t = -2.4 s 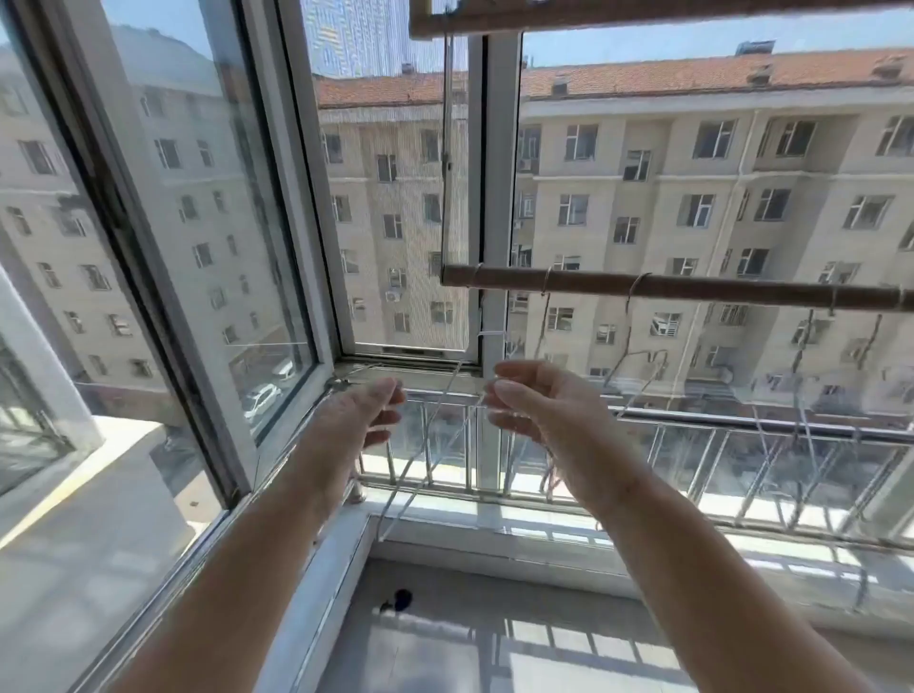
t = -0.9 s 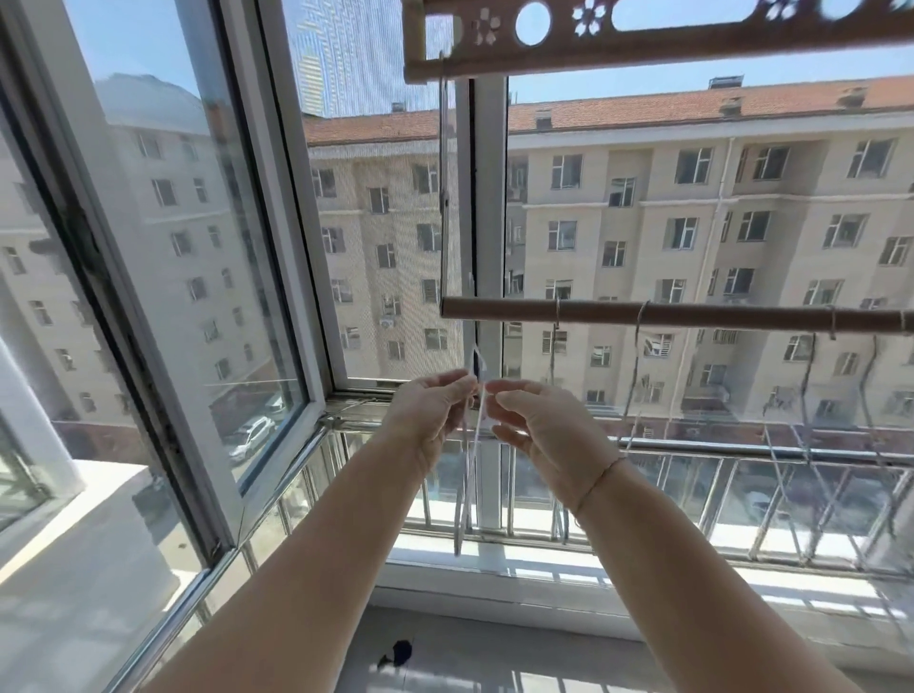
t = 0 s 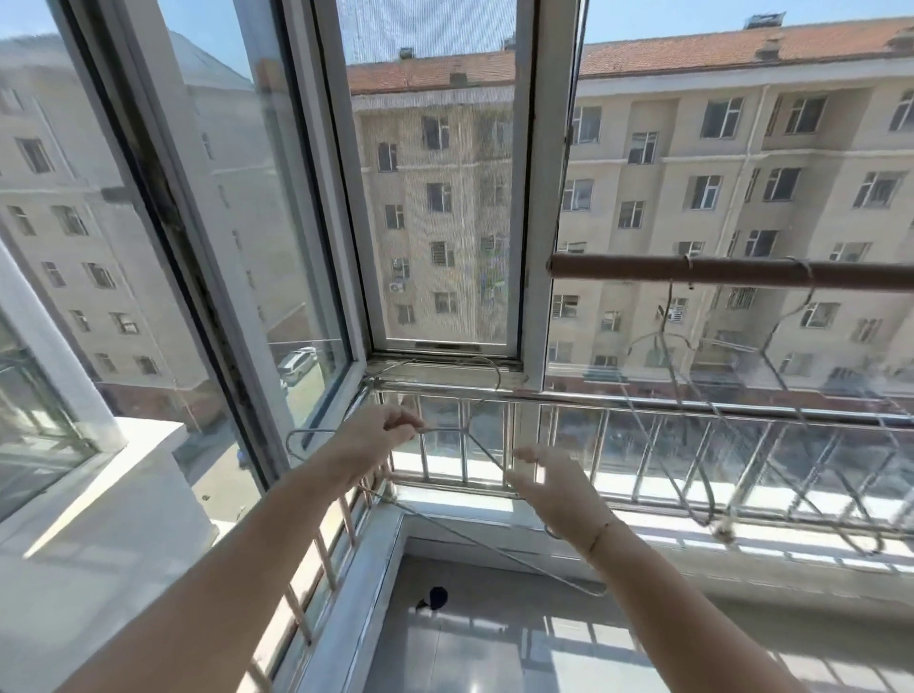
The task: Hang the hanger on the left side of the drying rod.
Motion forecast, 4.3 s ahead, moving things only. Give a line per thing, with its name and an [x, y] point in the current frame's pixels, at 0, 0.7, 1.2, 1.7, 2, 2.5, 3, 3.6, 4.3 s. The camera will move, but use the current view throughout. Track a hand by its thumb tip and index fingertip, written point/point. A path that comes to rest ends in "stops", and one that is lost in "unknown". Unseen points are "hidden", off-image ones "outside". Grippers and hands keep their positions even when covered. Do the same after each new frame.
white wire hanger: [443, 486] [541, 469] [617, 471] [590, 412] [565, 418] [546, 434] [523, 401] stops
gray wire hanger: [671, 407] [671, 407] [671, 407] [671, 407] [671, 407] [671, 407] [695, 408] [645, 407] [653, 508]
left hand: [413, 428]/[429, 426] [536, 430]/[552, 439] [609, 400]/[627, 398] [587, 332]/[603, 329] [570, 346]/[581, 346] [577, 325]/[556, 297] [684, 379]/[695, 382] [651, 393]/[656, 390] [619, 470]/[637, 468]
right hand: [507, 468]/[508, 450] [576, 507]/[554, 512] [615, 473]/[594, 477] [588, 393]/[568, 401] [557, 400]/[545, 414] [706, 379]/[703, 359] [686, 430]/[680, 430] [672, 411]/[648, 418] [699, 497]/[682, 490]

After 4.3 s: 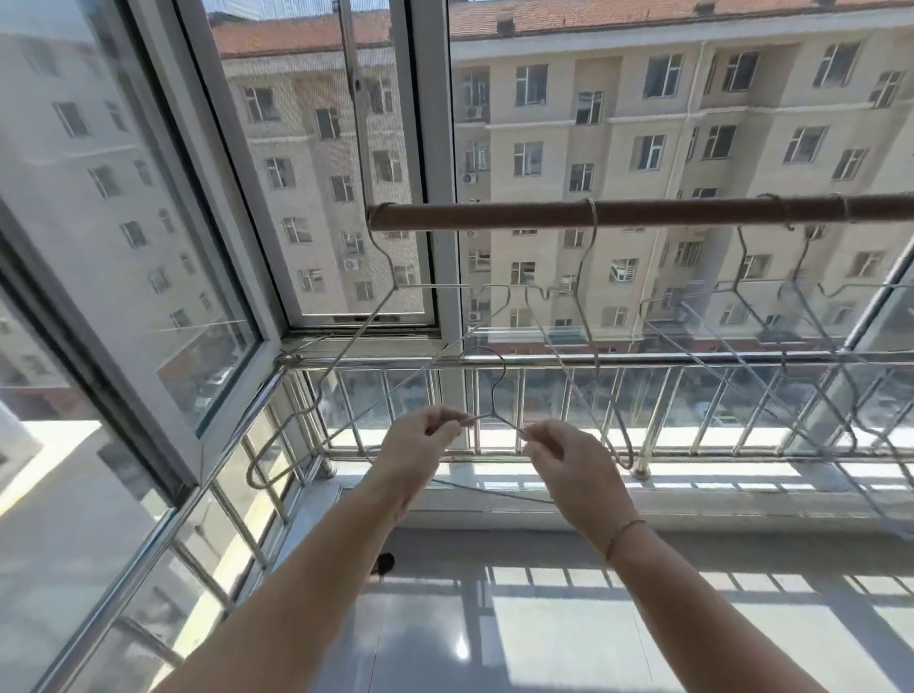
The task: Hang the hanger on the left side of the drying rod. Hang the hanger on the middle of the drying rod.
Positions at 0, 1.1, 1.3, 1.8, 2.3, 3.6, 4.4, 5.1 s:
gray wire hanger: [493, 454] [521, 367] [505, 373] [523, 354] stops
dark gray wire hanger: [743, 336] [743, 336] [743, 336] [743, 336] [779, 343] [675, 477] [730, 478] [853, 380]
left hand: [459, 422]/[476, 418] [522, 293]/[528, 304] [511, 309]/[515, 316] [634, 256]/[634, 245] [775, 323]/[796, 332] [661, 459]/[679, 465] [682, 450]/[709, 463] [904, 367]/outside
right hand: [530, 440]/[519, 434] [513, 331]/[493, 321] [508, 345]/[486, 334] [685, 327]/[673, 307] [801, 374]/[797, 327] [736, 465]/[723, 422] [818, 484]/[819, 496] outside/[908, 404]

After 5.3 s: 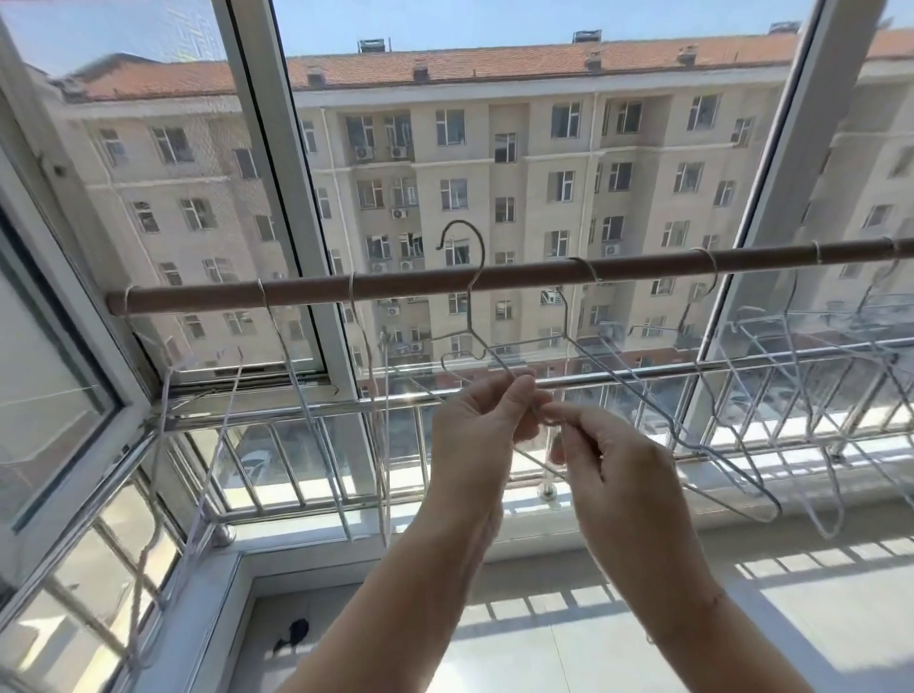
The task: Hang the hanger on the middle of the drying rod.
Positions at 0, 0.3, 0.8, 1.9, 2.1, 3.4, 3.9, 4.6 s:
dark gray wire hanger: [500, 393] [464, 410] [450, 393] stops
blue-gray wire hanger: [614, 400] [614, 400] [614, 400] [588, 399] [571, 455] [615, 494] [535, 415] [514, 434]
left hand: [536, 379]/[552, 382] [479, 394]/[495, 398] [457, 363]/[429, 339] [600, 350]/[617, 346] [586, 415]/[563, 387] [640, 444]/[640, 444] [531, 325]/[555, 333] [523, 286]/[506, 274]
right hand: [562, 421]/[536, 401] [496, 436]/[469, 417] [577, 386]/[572, 360] [629, 401]/[613, 397] [608, 448]/[603, 461] [635, 481]/[623, 479] [539, 362]/[523, 370] [542, 371]/[537, 364]

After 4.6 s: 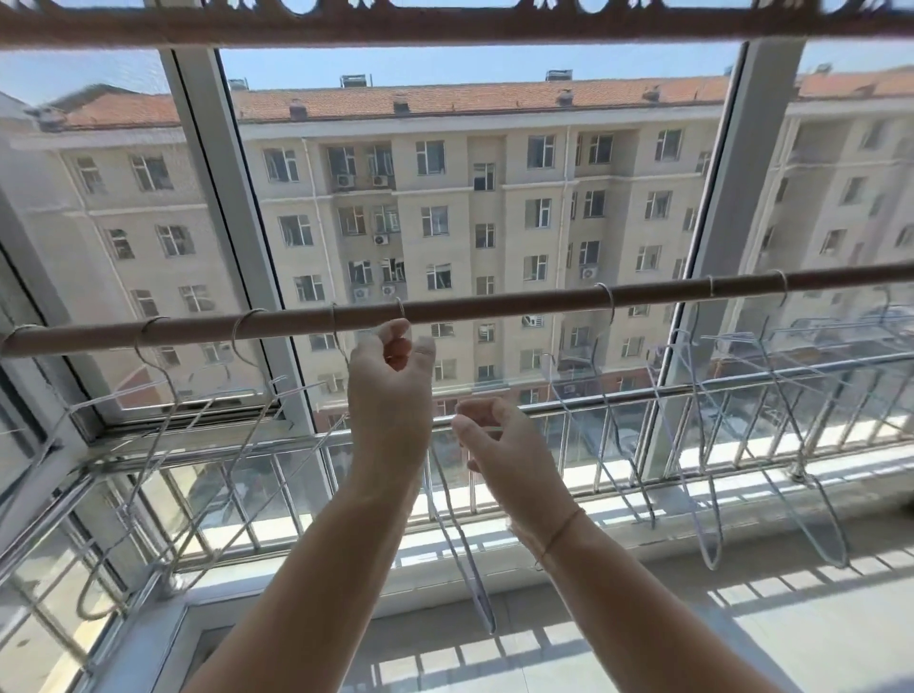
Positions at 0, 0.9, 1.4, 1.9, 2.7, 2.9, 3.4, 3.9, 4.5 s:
blue-gray wire hanger: [436, 479] [465, 452] stops
pink wire hanger: [700, 429] [705, 441] [688, 419] [643, 517] [713, 595] [735, 575] [693, 454] [638, 449] [639, 429]
left hand: [424, 330]/[412, 316] [723, 392]/[742, 392] [698, 380]/[723, 384] [639, 510]/[654, 508] [676, 523]/[678, 534] [739, 504]/[747, 499] [712, 386]/[719, 380] [657, 384]/[655, 379] [811, 374]/[807, 383]
right hand: [453, 414]/[451, 407] [725, 459]/[730, 424] [719, 416]/[717, 400] [686, 526]/[674, 490] [756, 586]/[733, 589] [749, 542]/[728, 543] [721, 413]/[692, 404] [669, 409]/[644, 408] [793, 428]/[798, 411]

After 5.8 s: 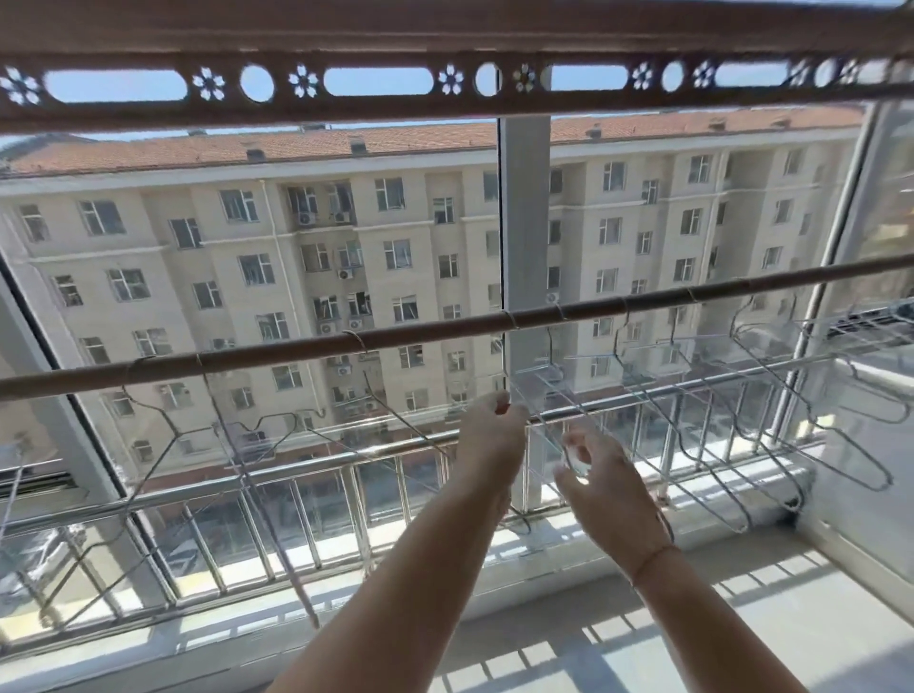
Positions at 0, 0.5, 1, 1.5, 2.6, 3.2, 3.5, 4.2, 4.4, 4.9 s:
pale pink wire hanger: [514, 429] [517, 452] [506, 445] [505, 543] [507, 492] [446, 486] [418, 464] stops
gray-green wire hanger: [578, 421] [578, 421] [578, 421] [578, 421] [578, 421] [578, 421] [578, 421] [560, 416] [533, 437] [539, 522]
left hand: [522, 408]/[524, 405] [517, 406]/[535, 401] [499, 400]/[515, 390] [482, 535]/[501, 538] [501, 443]/[510, 434] [436, 423]/[446, 423] [524, 391]/[502, 369] [562, 375]/[583, 380] [540, 406]/[554, 405] [506, 503]/[529, 514]
right hand: [557, 461]/[559, 436] [525, 449]/[521, 450] [512, 439]/[505, 432] [528, 529]/[528, 496] [493, 461]/[475, 461] [434, 437]/[421, 442] [560, 409]/[556, 382] [564, 409]/[560, 399] [552, 437]/[545, 424] [573, 507]/[571, 473]

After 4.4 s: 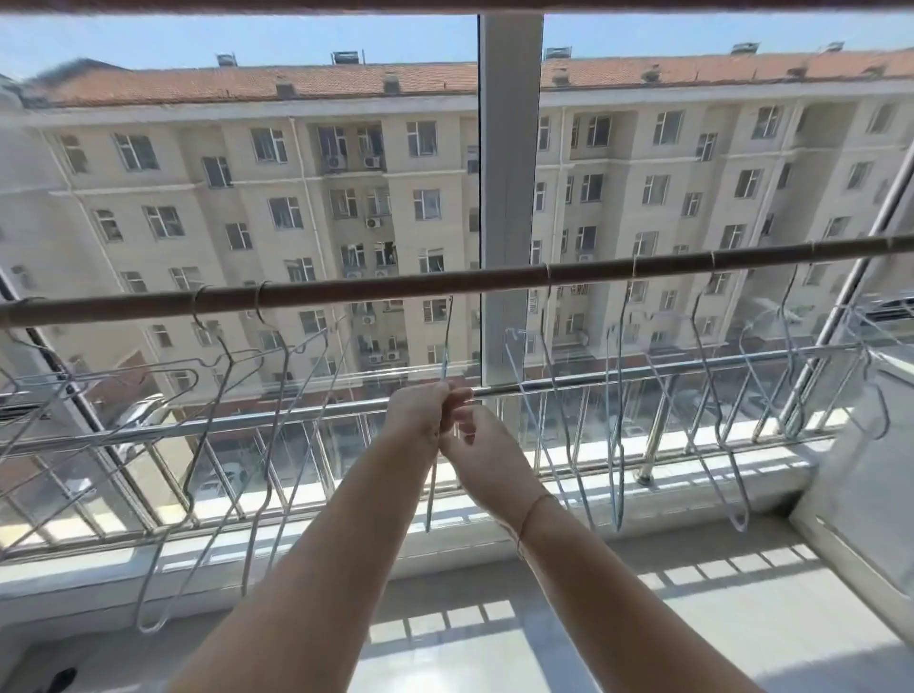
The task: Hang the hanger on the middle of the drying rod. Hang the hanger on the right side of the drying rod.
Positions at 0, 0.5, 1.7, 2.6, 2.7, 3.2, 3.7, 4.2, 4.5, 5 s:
gray-green wire hanger: [438, 421] [441, 513] [491, 532] [374, 452] [370, 441] stops
light blue wire hanger: [618, 400] [618, 400] [618, 400] [618, 400] [618, 400] [618, 400] [660, 399] [642, 415] [634, 479] [647, 562]
left hand: [448, 388]/[461, 388] [400, 490]/[419, 506] [475, 447]/[489, 446] [348, 367]/[342, 357] [355, 354]/[328, 336] [621, 347]/[606, 321] [656, 376]/[678, 374] [627, 384]/[651, 381] [628, 478]/[648, 480] [597, 534]/[614, 536]
right hand: [438, 428]/[442, 411] [472, 503]/[482, 464] [473, 508]/[458, 497] [354, 426]/[341, 424] [381, 427]/[370, 421] [657, 398]/[661, 368] [679, 438]/[665, 414] [660, 408]/[645, 414] [663, 449]/[648, 432] [699, 549]/[707, 564]

